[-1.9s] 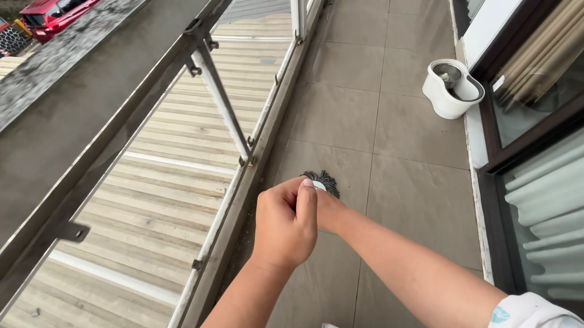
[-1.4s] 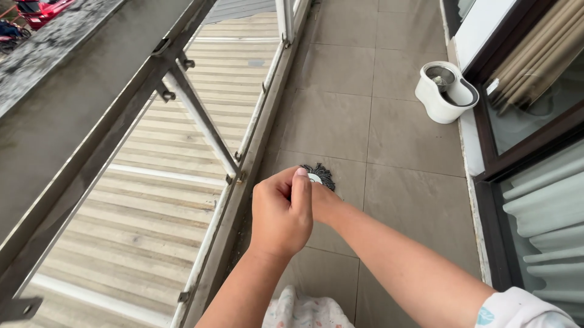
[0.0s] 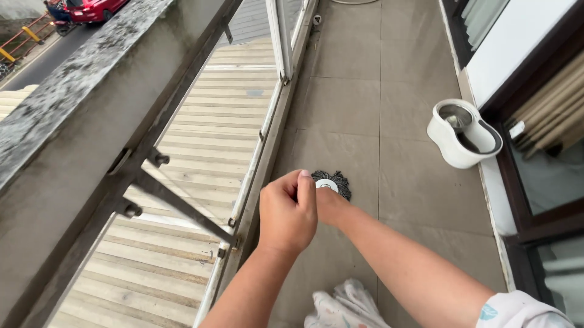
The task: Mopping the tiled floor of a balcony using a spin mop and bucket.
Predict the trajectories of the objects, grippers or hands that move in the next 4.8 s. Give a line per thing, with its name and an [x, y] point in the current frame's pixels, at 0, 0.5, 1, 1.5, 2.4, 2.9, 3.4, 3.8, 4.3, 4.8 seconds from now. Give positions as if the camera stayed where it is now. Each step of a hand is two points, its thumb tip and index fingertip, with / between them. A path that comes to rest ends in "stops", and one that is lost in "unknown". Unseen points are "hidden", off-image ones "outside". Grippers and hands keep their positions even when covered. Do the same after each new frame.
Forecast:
spin mop with grey head and metal handle: [326, 187] [339, 163] [335, 137] [336, 136] [271, 240] [246, 254] [259, 228] [278, 212] [301, 189] [321, 160]
left hand: [307, 171]/[307, 196] [333, 151]/[331, 175] [347, 126]/[344, 147] [333, 135]/[334, 156] [195, 159]/[245, 215] [142, 202]/[202, 237] [180, 178]/[223, 211] [226, 165]/[254, 200] [271, 144]/[287, 178] [304, 124]/[308, 149]
right hand: [295, 199]/[295, 202] [314, 188]/[322, 185] [322, 163]/[328, 166] [320, 170]/[320, 170] [256, 251]/[276, 244] [246, 254]/[252, 250] [261, 231]/[265, 228] [279, 216]/[282, 214] [299, 196]/[302, 194] [313, 176]/[307, 160]

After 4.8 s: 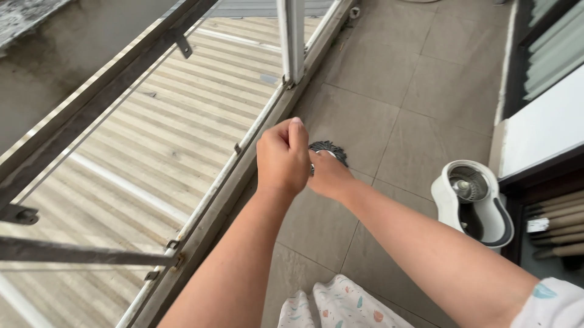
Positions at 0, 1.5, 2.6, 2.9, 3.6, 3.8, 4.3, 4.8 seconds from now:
spin mop with grey head and metal handle: [315, 159] [340, 165] [354, 188] [359, 192] [375, 174] [387, 170] [408, 190] [406, 233]
left hand: [298, 121]/[300, 148] [356, 56]/[354, 128] [378, 100]/[374, 155] [372, 112]/[370, 159] [371, 151]/[372, 179] [388, 164]/[387, 192] [421, 141]/[414, 198] [469, 133]/[456, 207]
right hand: [307, 174]/[304, 156] [325, 172]/[328, 163] [339, 188]/[344, 188] [343, 189]/[347, 184] [355, 190]/[356, 183] [364, 181]/[370, 182] [374, 205]/[377, 198] [387, 219]/[391, 206]

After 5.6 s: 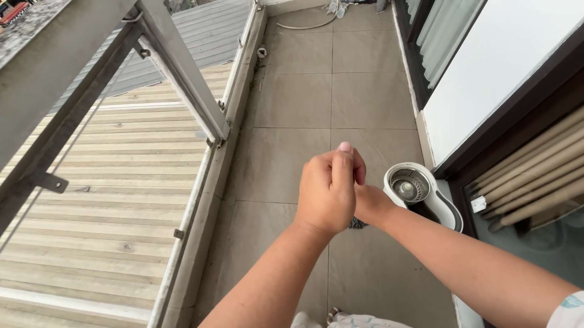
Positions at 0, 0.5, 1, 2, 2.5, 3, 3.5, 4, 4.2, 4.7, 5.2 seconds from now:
spin mop with grey head and metal handle: [357, 220] [372, 186] [364, 165] [378, 152] [411, 130] [425, 192] outside outside [548, 276] [504, 253] [534, 248]
left hand: [345, 147]/[356, 183] [360, 167]/[365, 199] [350, 144]/[356, 169] [362, 126]/[369, 152] outside/[481, 28] outside unknown
right hand: [335, 195]/[334, 195] [337, 205]/[344, 206] [341, 179]/[342, 179] [354, 164]/[357, 164] [385, 145]/[390, 143] [413, 146]/[416, 143] [472, 294]/[501, 256] [471, 305]/[488, 268] [464, 265]/[478, 239] [455, 246]/[457, 239] [520, 204]/[521, 177]

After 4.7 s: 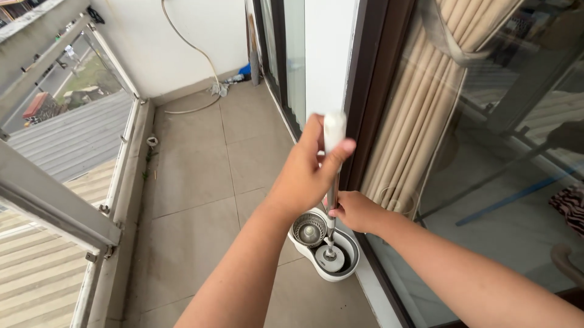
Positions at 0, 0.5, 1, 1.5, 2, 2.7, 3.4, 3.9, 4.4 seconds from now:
spin mop with grey head and metal handle: [333, 196] [347, 185] [373, 194] [370, 196] [375, 205] [328, 186] [246, 194] [294, 209] [311, 250]
left hand: [347, 137]/[336, 126] [361, 127]/[348, 111] [397, 123]/[386, 91] [393, 115]/[385, 95] [379, 118]/[398, 115] [342, 107]/[311, 101] [262, 195]/[256, 187] [308, 210]/[304, 206] [327, 211]/[329, 212]
right hand: [327, 210]/[329, 204] [344, 160]/[337, 141] [370, 163]/[359, 139] [369, 160]/[360, 140] [367, 175]/[362, 152] [324, 219]/[327, 211] [320, 262]/[316, 250] [383, 324]/[382, 317] [381, 317]/[407, 315]

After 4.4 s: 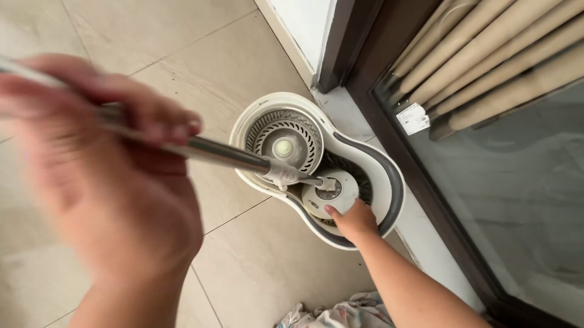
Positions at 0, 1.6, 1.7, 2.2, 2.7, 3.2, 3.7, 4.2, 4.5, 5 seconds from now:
spin mop with grey head and metal handle: [205, 150] [190, 272] outside hidden hidden hidden hidden hidden hidden hidden
right hand: [325, 208]/[356, 200] [339, 269]/[350, 229] [337, 272]/[348, 239] unknown

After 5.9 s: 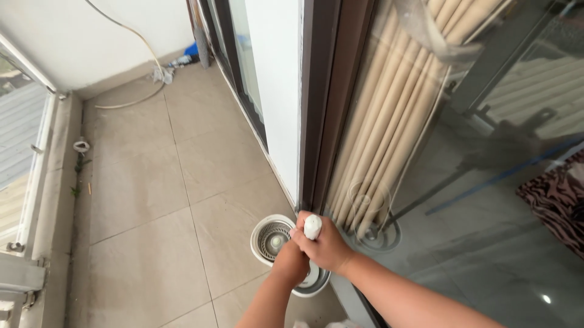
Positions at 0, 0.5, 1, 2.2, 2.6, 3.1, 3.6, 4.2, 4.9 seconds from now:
spin mop with grey head and metal handle: [310, 241] [307, 191] [307, 201] [294, 215] [295, 208] [299, 226] [304, 204] [306, 219] [298, 233]
left hand: [308, 247]/[312, 240] [326, 177]/[320, 166] [332, 188]/[319, 205] [312, 209]/[306, 222] [313, 209]/[310, 216] [316, 229]/[315, 226] [328, 196]/[321, 201] [329, 201]/[317, 224] [322, 225]/[314, 237]
right hand: [293, 227]/[302, 234] [282, 81]/[289, 66] [264, 97]/[299, 140] [266, 148]/[286, 173] [275, 152]/[297, 171] [280, 186]/[300, 203] [269, 120]/[290, 150] [262, 124]/[298, 161] [264, 161]/[298, 191]

